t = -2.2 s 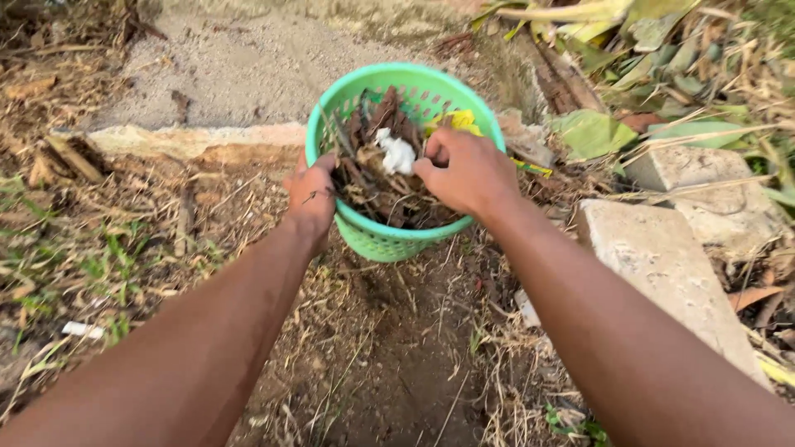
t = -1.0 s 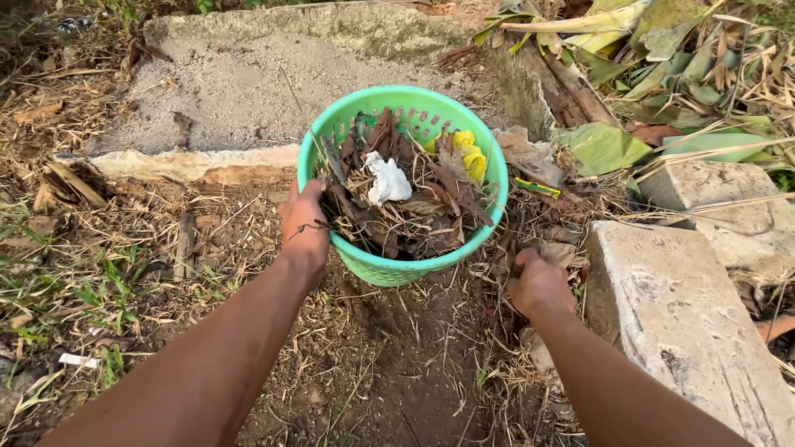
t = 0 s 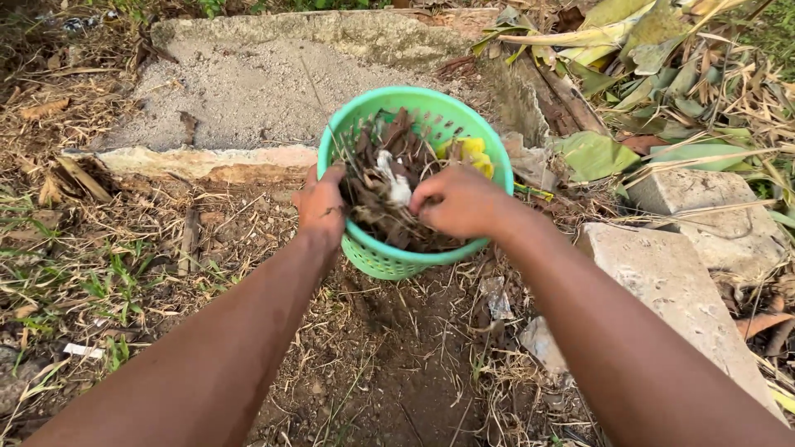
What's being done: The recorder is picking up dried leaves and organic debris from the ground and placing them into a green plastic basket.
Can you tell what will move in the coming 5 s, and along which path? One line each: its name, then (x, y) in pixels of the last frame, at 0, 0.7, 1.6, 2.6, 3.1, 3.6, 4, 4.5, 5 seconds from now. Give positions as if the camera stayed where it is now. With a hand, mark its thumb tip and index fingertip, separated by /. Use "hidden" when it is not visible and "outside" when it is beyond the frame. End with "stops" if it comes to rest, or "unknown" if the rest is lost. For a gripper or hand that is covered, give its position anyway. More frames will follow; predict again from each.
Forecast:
green plastic basket: (412, 181) (415, 174) (413, 177) (415, 174) (410, 179) (427, 163) (421, 175) stops
handful of dried leaves and twigs: (416, 199) (433, 187) (433, 187) hidden hidden hidden hidden hidden hidden
large tan dried leaf: hidden hidden (468, 123) (480, 165) stops
clump of dark leaves and sticks: hidden hidden (504, 256) (500, 270) (575, 228) (452, 151) (461, 179) stops
dirty translucent plastic scrap: (542, 343) (542, 343) (542, 343) (542, 343) (542, 343) (542, 343) (542, 343) (563, 319) (539, 270)
left hand: (337, 168)/(329, 159) (326, 166)/(337, 167) (334, 163)/(330, 161) (331, 166)/(332, 164) (330, 166)/(328, 163) (355, 147)/(344, 148) (346, 153)/(334, 156) (339, 156)/(333, 154) (339, 159)/(333, 159)
right hand: (428, 216)/(415, 212) (558, 282)/(562, 244) (487, 123)/(501, 109) (488, 329)/(486, 281) (585, 197)/(591, 195) (460, 149)/(451, 147) (533, 135)/(529, 122) (525, 358)/(544, 312) (611, 189)/(606, 202)

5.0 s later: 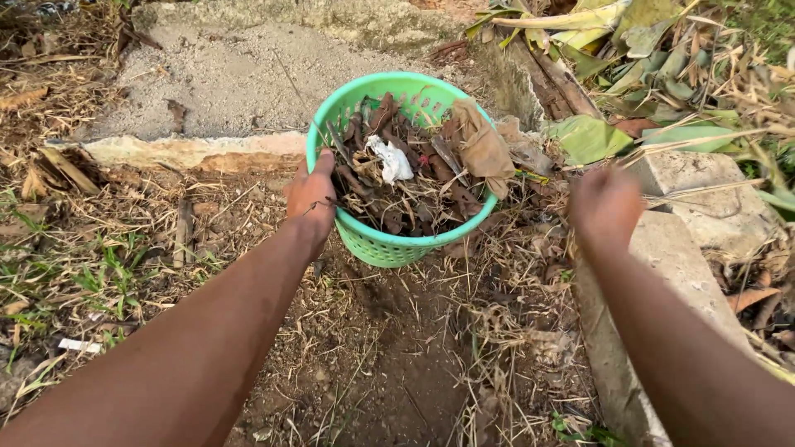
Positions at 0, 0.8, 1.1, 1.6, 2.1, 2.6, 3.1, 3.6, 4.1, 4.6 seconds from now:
green plastic basket: (402, 168) (396, 173) (391, 167) (392, 172) (391, 176) (389, 178) (395, 173) (389, 175) (387, 184) (385, 181)
dirty translucent plastic scrap: (526, 265) (463, 140) (455, 144) stops
bunch of dry grass and leaves: hidden (510, 259) (510, 259) (531, 231) (368, 171) (376, 177) (376, 177) (376, 177) hidden hidden
tuft of dry grass and twigs: hidden hidden hidden hidden hidden (521, 245) (526, 263) (514, 225) (417, 177) (414, 186)
left hand: (324, 154)/(316, 155) (316, 159)/(308, 158) (312, 155)/(309, 161) (311, 158)/(307, 155) (313, 159)/(311, 159) (306, 161)/(304, 159) (306, 159)/(303, 160) (304, 163)/(303, 162) (308, 167)/(294, 168) (301, 166)/(298, 167)
right hand: (588, 179)/(584, 193) (556, 145)/(565, 111) (486, 306)/(471, 243) (548, 199)/(549, 198) (396, 196)/(363, 177) (567, 111)/(571, 109) (516, 293)/(519, 256) (537, 223)/(531, 215) (426, 173)/(418, 160) (554, 140)/(550, 144)

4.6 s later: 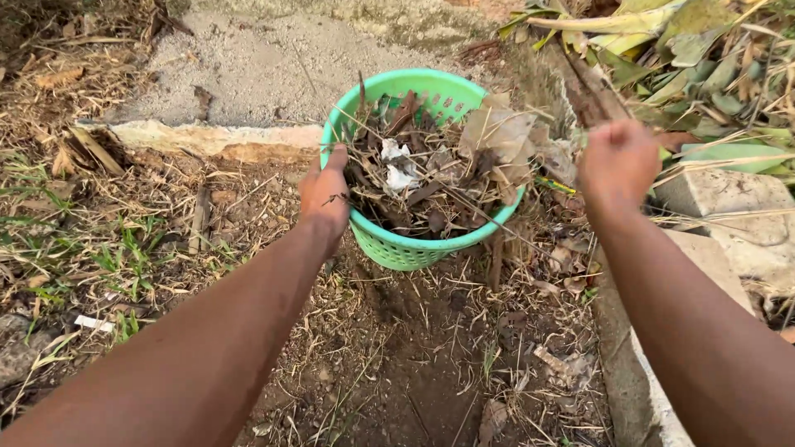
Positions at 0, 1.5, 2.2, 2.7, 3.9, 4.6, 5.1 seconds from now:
green plastic basket: (421, 168) (425, 163) (426, 160) (427, 164) (437, 154) (440, 154) (443, 152)
large dark withered leaf: hidden (586, 202) (418, 116) (436, 120) stops
brown strip with dry straw: hidden hidden hidden hidden (629, 168) (447, 124) (433, 131)
left hand: (340, 147)/(335, 148) (341, 144)/(338, 145) (347, 140)/(329, 153) (351, 145)/(335, 156) (351, 132)/(345, 149) (363, 134)/(339, 148) (361, 134)/(353, 152)
right hand: (603, 134)/(598, 139) (573, 230)/(573, 222) (434, 201)/(440, 204) (534, 104)/(529, 94) (590, 196)/(590, 195) (461, 184)/(438, 172) (538, 256)/(537, 226)

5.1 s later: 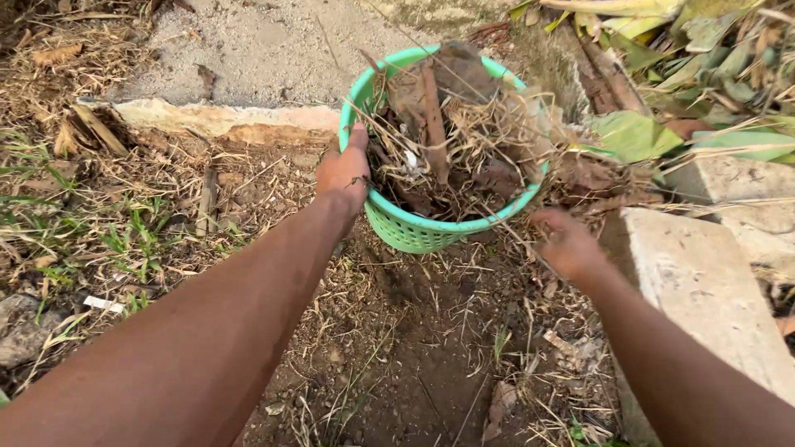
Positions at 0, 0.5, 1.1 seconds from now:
wisp of dry grass: (547, 267) (536, 265) (566, 138)
right hand: (535, 251)/(533, 220) (541, 302)/(524, 289) (606, 128)/(602, 130)

